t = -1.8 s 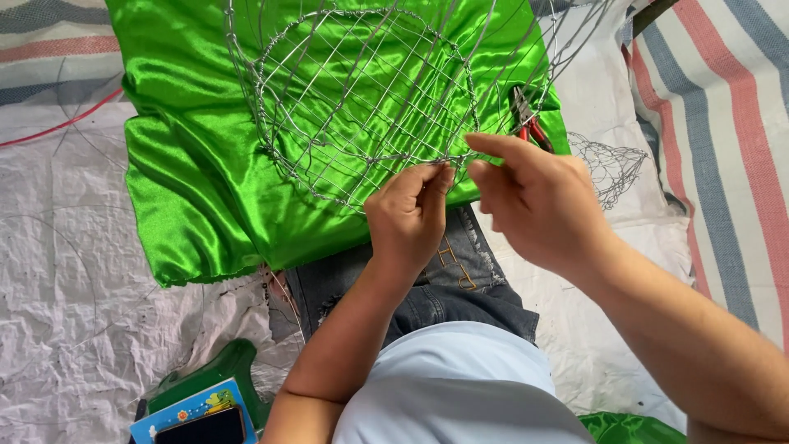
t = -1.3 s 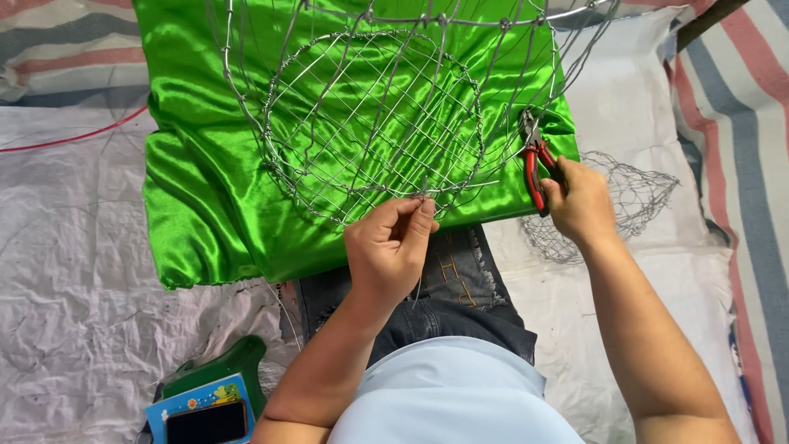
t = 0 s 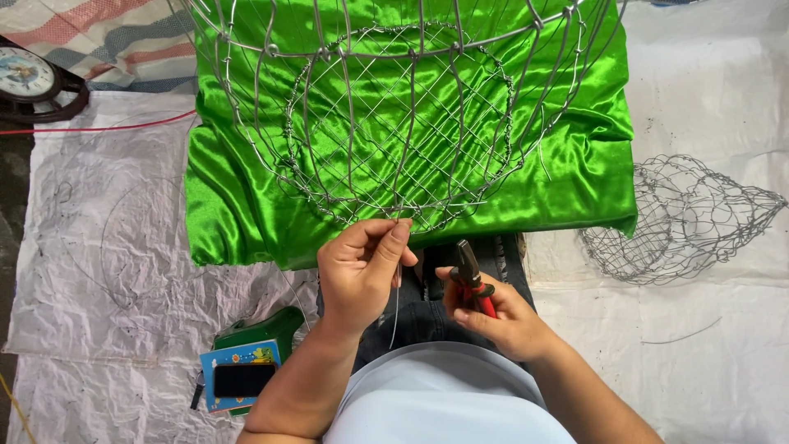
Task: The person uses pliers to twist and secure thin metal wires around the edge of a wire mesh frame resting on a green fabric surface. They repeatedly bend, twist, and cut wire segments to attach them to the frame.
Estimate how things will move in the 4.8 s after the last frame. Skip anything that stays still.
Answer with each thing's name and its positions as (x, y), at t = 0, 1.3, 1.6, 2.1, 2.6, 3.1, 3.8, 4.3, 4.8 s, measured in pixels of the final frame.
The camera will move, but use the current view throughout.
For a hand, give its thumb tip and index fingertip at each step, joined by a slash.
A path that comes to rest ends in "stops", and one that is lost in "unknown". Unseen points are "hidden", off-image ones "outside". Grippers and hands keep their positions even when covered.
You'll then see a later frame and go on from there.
red-handled pliers: (476, 284) (473, 270) (473, 269) (479, 262) stops
short thin metal wire: (399, 277) (396, 326) (390, 329) (392, 333) stops
left hand: (402, 226)/(408, 229) (436, 258)/(449, 284) (432, 258)/(443, 282) (438, 256)/(451, 282) (435, 250)/(453, 275) (441, 263)/(453, 288) (432, 260)/(448, 285) stops
right hand: (454, 315)/(438, 283) (457, 284)/(448, 238) (456, 278)/(447, 247) (464, 271)/(467, 239) (465, 265)/(470, 239) (461, 282)/(457, 241) (466, 269)/(466, 237) stops

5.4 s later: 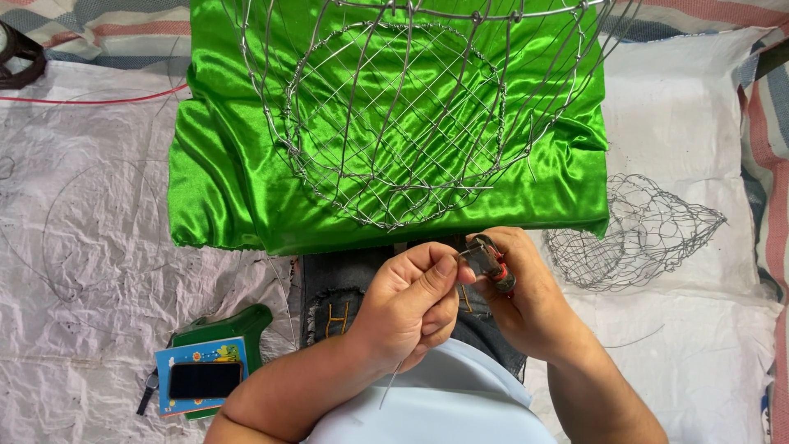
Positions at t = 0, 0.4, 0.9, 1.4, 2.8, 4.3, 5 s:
red-handled pliers: (493, 265) (488, 262) (484, 242) (512, 198) (511, 177) (516, 190) (513, 195)
short thin metal wire: (413, 333) (412, 331) (413, 325) (458, 324) (429, 196) (457, 199) (467, 201)
left hand: (450, 259)/(465, 280) (448, 257)/(461, 277) (446, 243)/(460, 263) (476, 223)/(494, 245) (431, 203)/(430, 194) (453, 218)/(462, 207) (464, 216)/(469, 201)
right hand: (478, 273)/(474, 244) (473, 270)/(471, 258) (485, 244)/(491, 223) (515, 168)/(527, 166) (529, 158)/(524, 130) (554, 192)/(537, 100) (556, 195)/(531, 108)

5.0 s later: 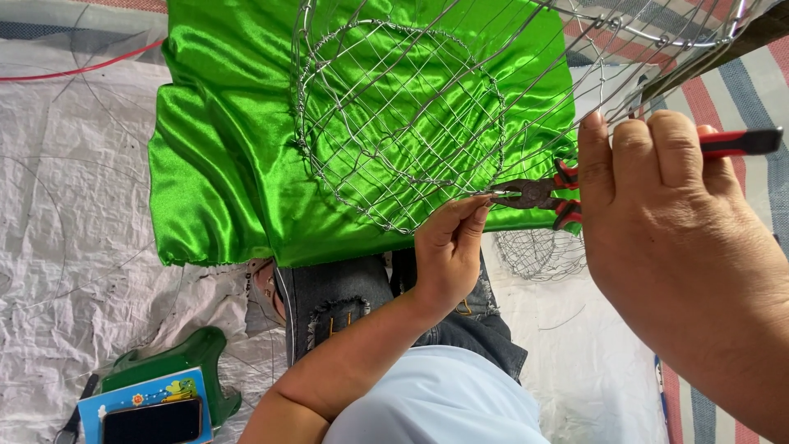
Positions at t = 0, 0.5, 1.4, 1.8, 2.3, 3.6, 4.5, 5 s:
red-handled pliers: (570, 191) (560, 191) (554, 193) (611, 248) (498, 259) (464, 229) (558, 222) (535, 254)
short thin metal wire: (488, 199) (487, 201) (498, 208) (497, 202) (480, 222) (473, 270) stops
left hand: (485, 213)/(491, 199) (482, 216)/(489, 202) (489, 218)/(495, 207) (489, 213)/(496, 204) (473, 206)/(481, 208) (468, 202)/(480, 214) (476, 209)/(485, 223) (475, 210)/(482, 222)
right hand: (614, 191)/(596, 110) (593, 189)/(585, 111) (577, 177)/(585, 127) (617, 269)/(627, 192) (480, 273)/(475, 245) (453, 243)/(473, 200) (524, 214)/(538, 189) (510, 253)/(527, 217)

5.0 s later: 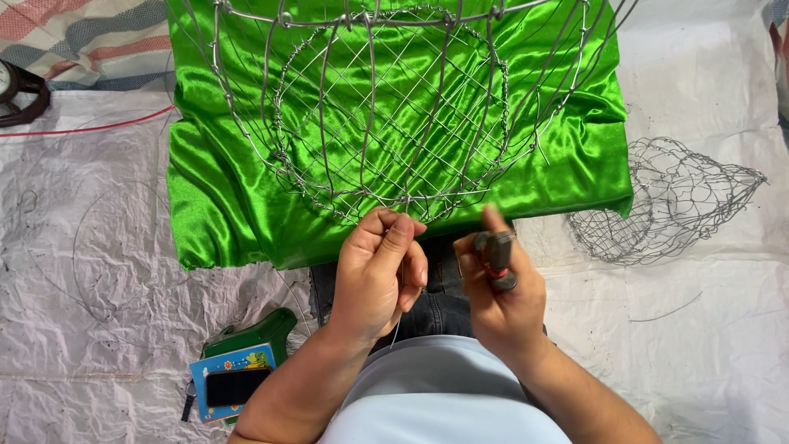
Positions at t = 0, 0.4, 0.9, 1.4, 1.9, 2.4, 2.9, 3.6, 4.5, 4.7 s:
red-handled pliers: (497, 258) (521, 248) (512, 232) (482, 260) (459, 249) (455, 232) (458, 229) (472, 227) (479, 240) (481, 241)
short thin metal wire: (403, 277) (409, 276) (409, 276) (412, 276) (394, 282) (393, 284) stops
left hand: (403, 215)/(419, 227) (408, 214)/(426, 228) (409, 214)/(428, 228) (413, 213)/(432, 229) (403, 211)/(420, 233) (402, 211)/(424, 233) (409, 217)/(429, 236) (408, 222)/(425, 241) (414, 241)/(431, 263) (414, 242)/(428, 266)
right hand: (467, 257)/(488, 214) (482, 252)/(507, 202) (475, 239)/(505, 185) (460, 266)/(464, 225) (447, 265)/(457, 225) (458, 250)/(468, 215) (474, 248)/(477, 210) (497, 237)/(490, 206) (510, 245)/(513, 246) (496, 253)/(513, 248)

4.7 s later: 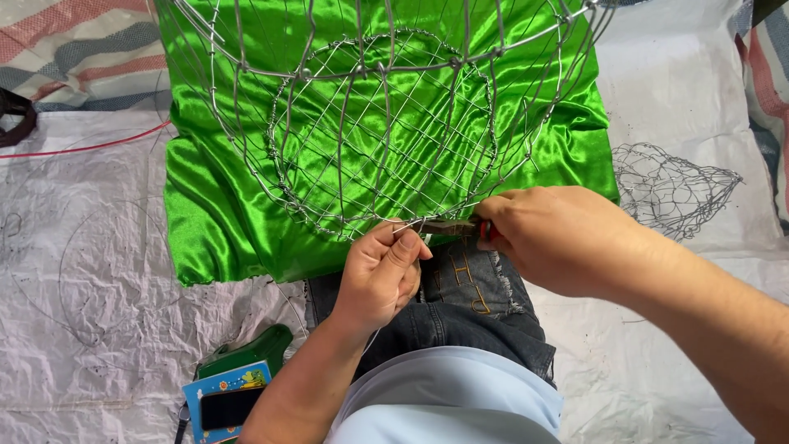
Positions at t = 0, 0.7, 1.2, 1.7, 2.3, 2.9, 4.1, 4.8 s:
red-handled pliers: (475, 229) (478, 259) (468, 252) (471, 253) (494, 254) stops
short thin metal wire: (397, 277) (421, 278) (430, 278) (436, 236) (441, 231) (437, 232) (429, 275) (434, 270)
left hand: (411, 233)/(424, 256) (421, 228)/(441, 241) (429, 226)/(451, 247) (436, 233)/(447, 246) (437, 236)/(446, 251) (438, 241)/(444, 252) (432, 244)/(454, 261) (433, 249)/(454, 261)
right hand: (489, 240)/(505, 235) (464, 282)/(460, 231) (451, 271)/(459, 219) (441, 270)/(442, 215) (479, 272)/(478, 220) (485, 275)/(483, 216) (483, 273)/(478, 229) (484, 275)/(482, 237)

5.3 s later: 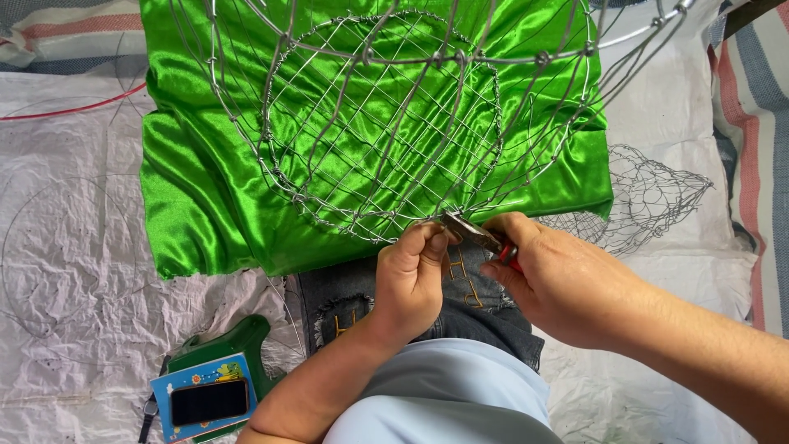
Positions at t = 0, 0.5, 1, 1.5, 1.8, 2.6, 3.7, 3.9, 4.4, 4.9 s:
red-handled pliers: (497, 248) (501, 249) (491, 245) (502, 247) (508, 250) (523, 262) (465, 252) (462, 254) (443, 243) (470, 247)
short thin metal wire: (441, 228) (453, 247) (464, 255) (462, 252) (472, 254) (462, 257) (408, 242) (411, 250) (411, 241) (414, 220)
left hand: (440, 235)/(456, 242) (442, 231)/(459, 241) (447, 230)/(466, 237) (452, 226)/(477, 235) (461, 227)/(477, 241) (444, 212)/(455, 205) (407, 260)/(407, 261) (398, 258)/(402, 259) (418, 272)/(423, 270) (409, 237)/(411, 230)
right hand: (487, 269)/(490, 241) (488, 270)/(478, 222) (480, 264)/(470, 220) (486, 259)/(492, 249) (497, 262)/(505, 260) (491, 270)/(491, 263) (431, 230)/(434, 224) (432, 247)/(433, 239) (421, 233)/(425, 228) (436, 237)/(432, 222)

